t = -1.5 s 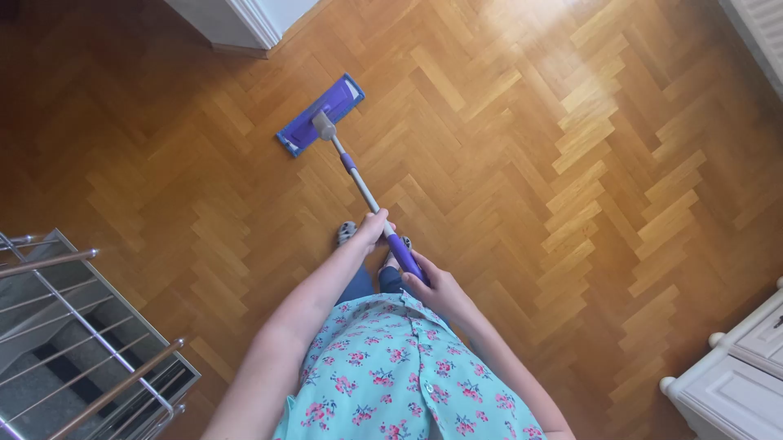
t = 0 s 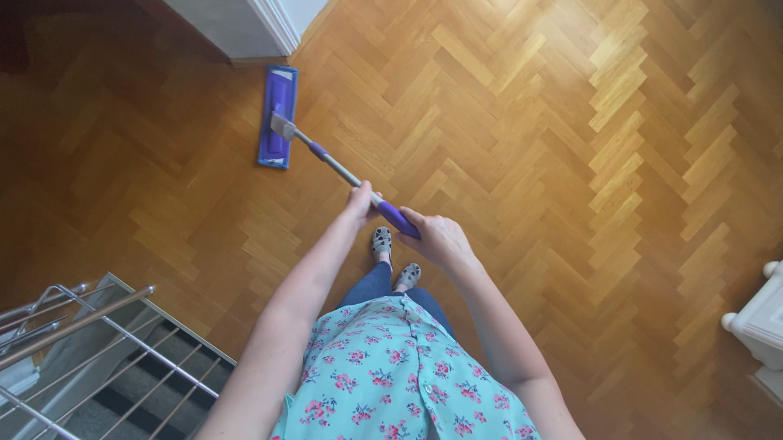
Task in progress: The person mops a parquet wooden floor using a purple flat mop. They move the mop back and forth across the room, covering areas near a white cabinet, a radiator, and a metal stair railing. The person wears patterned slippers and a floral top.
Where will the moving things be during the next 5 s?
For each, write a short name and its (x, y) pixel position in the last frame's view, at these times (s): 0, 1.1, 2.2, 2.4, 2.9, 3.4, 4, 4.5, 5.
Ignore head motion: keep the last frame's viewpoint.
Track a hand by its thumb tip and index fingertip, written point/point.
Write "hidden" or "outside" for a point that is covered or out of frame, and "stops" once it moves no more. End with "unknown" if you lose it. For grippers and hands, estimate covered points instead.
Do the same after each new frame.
purple flat mop: (318, 150) (377, 242) (376, 274) (394, 296) (422, 277) (477, 285) (536, 277) (545, 239) (560, 179)
left hand: (372, 182)/(373, 188) (416, 274)/(413, 278) (400, 292)/(397, 293) (418, 322)/(417, 323) (433, 302)/(428, 301) (488, 313)/(478, 310) (527, 310)/(512, 304) (515, 275)/(508, 278) (519, 222)/(514, 224)
right hand: (398, 240)/(399, 212) (440, 361)/(438, 348) (417, 406)/(417, 379) outside/(438, 413) (454, 414)/(457, 387) (535, 424)/(531, 399) (580, 420)/(574, 395) (572, 372)/(565, 341) (567, 282)/(561, 260)

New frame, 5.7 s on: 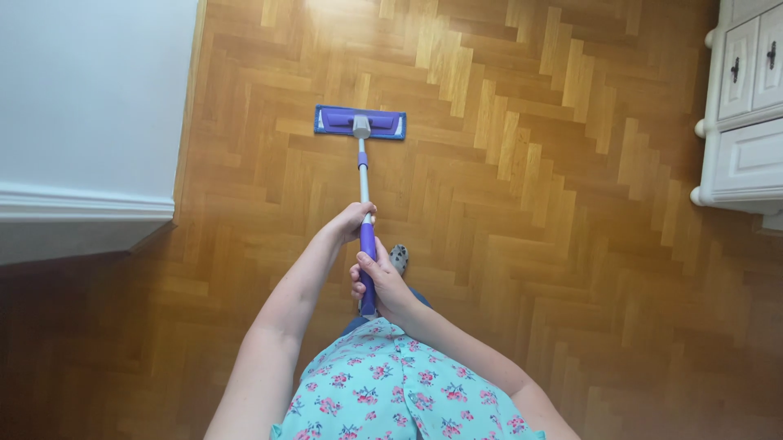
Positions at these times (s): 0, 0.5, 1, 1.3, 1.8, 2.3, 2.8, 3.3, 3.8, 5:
purple flat mop: (362, 159) (380, 88) (383, 10) outside outside outside outside outside (492, 67) (474, 186)
left hand: (376, 209)/(373, 215) (392, 152)/(388, 157) (392, 84)/(388, 91) (389, 36)/(388, 51) outside/(396, 6) (409, 27)/(405, 31) (428, 58)/(424, 58) (449, 56)/(447, 61) (469, 134)/(460, 129) (454, 237)/(447, 225)
right hand: (357, 253)/(372, 231) (380, 166)/(389, 157) (372, 72)/(383, 75) (372, 17)/(389, 28) outside (401, 7)/outside (420, 31)/(433, 28) (447, 46)/(459, 38) (472, 144)/(483, 134) (457, 290)/(470, 275)

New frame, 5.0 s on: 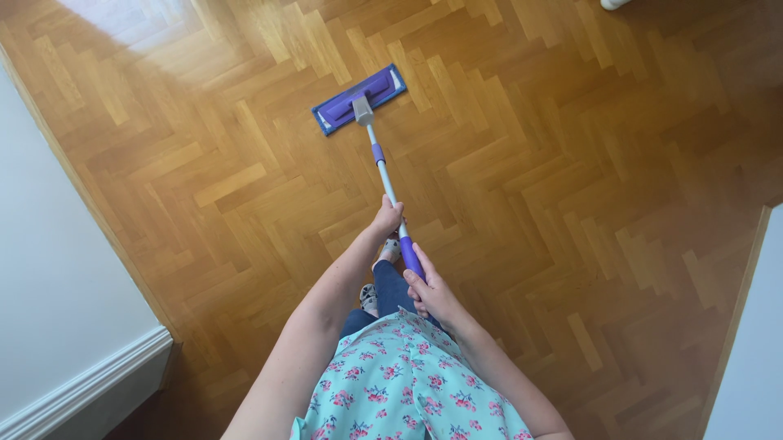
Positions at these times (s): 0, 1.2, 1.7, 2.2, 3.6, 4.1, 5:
purple flat mop: (378, 153) (350, 197) (319, 164) (274, 135) outside outside outside
left hand: (401, 204)/(391, 196) (392, 231)/(389, 234) (387, 195)/(380, 199) (350, 178)/(350, 182) (193, 72)/(183, 59) (153, 31)/(143, 27) (38, 16)/outside
right hand: (407, 270)/(416, 244) (404, 316)/(412, 286) (395, 242)/(393, 225) (344, 208)/(350, 196) (89, 13)/(117, 19) outside outside

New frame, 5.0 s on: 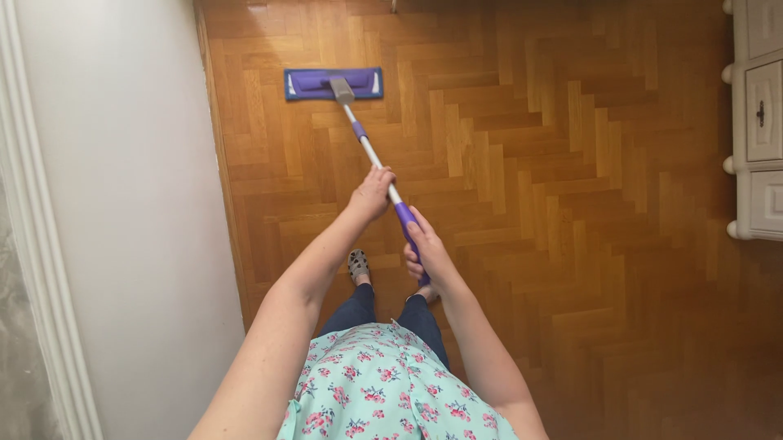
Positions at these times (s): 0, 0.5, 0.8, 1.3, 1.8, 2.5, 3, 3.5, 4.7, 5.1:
purple flat mop: (358, 130) (336, 133) (320, 98) (309, 76) (255, 48) (238, 146) (286, 174) (405, 187) (519, 78) (529, 24)
left hand: (388, 193)/(393, 182) (381, 206)/(375, 197) (362, 169)/(363, 160) (362, 148)/(357, 138) (297, 130)/(304, 116) (314, 220)/(301, 212) (356, 231)/(351, 232) (438, 264)/(435, 261) (490, 165)/(490, 160) (490, 113)/(497, 109)
right hand: (409, 223)/(411, 208) (388, 237)/(387, 227) (375, 185)/(373, 185) (367, 159)/(365, 167) (299, 135)/(302, 143) (276, 249)/(288, 247) (328, 278)/(345, 269) (444, 313)/(448, 307) (520, 170)/(519, 172) (523, 113)/(524, 115)

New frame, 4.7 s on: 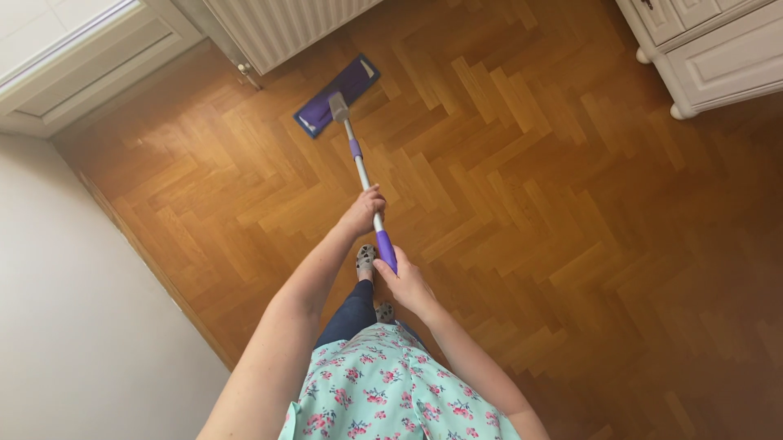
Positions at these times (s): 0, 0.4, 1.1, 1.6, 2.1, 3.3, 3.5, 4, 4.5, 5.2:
purple flat mop: (355, 148) (341, 88) (409, 83) (484, 118) (489, 77) (587, 33) (598, 23) (636, 22) outside outside
left hand: (386, 217)/(382, 214) (364, 167)/(366, 162) (419, 162)/(429, 153) (478, 180)/(487, 174) (481, 130)/(473, 126) (566, 104)/(556, 112) (572, 92)/(562, 99) (612, 92)/(600, 100) (599, 57)/(589, 65) (602, 4)/(588, 15)
right hand: (377, 260)/(387, 249) (365, 191)/(374, 183) (445, 179)/(448, 174) (541, 216)/(536, 210) (540, 162)/(532, 163) (706, 94)/(685, 81) (720, 82)/(701, 69) (775, 74)/(754, 62) (759, 17)/(741, 7) outside

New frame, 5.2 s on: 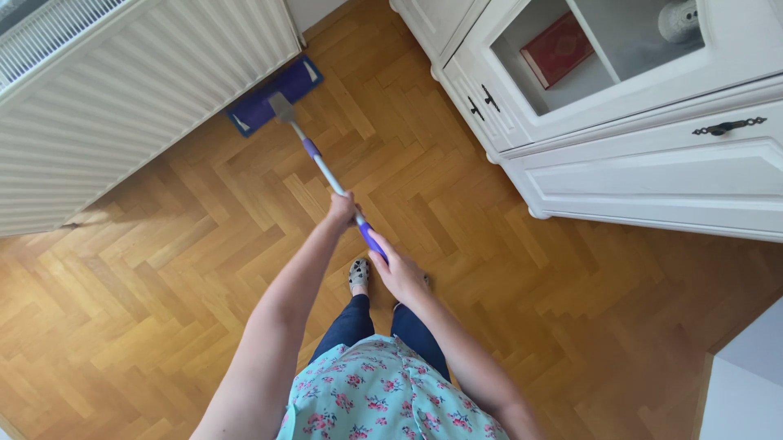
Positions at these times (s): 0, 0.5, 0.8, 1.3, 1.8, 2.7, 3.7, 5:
purple flat mop: (311, 148) (363, 128) (411, 127) (427, 95) (463, 147) (533, 262) (586, 324) (527, 421)
left hand: (352, 190)/(346, 195) (393, 172)/(387, 178) (434, 179)/(427, 186) (439, 146)/(432, 152) (475, 194)/(466, 199) (528, 285)/(516, 285) (577, 319)/(561, 318) (552, 398)/(540, 394)
right hand: (372, 252)/(370, 230) (436, 222)/(430, 203) (497, 228)/(491, 206) (504, 184)/(498, 165) (539, 256)/(532, 234) (613, 392)/(603, 365) outside/(698, 417) outside

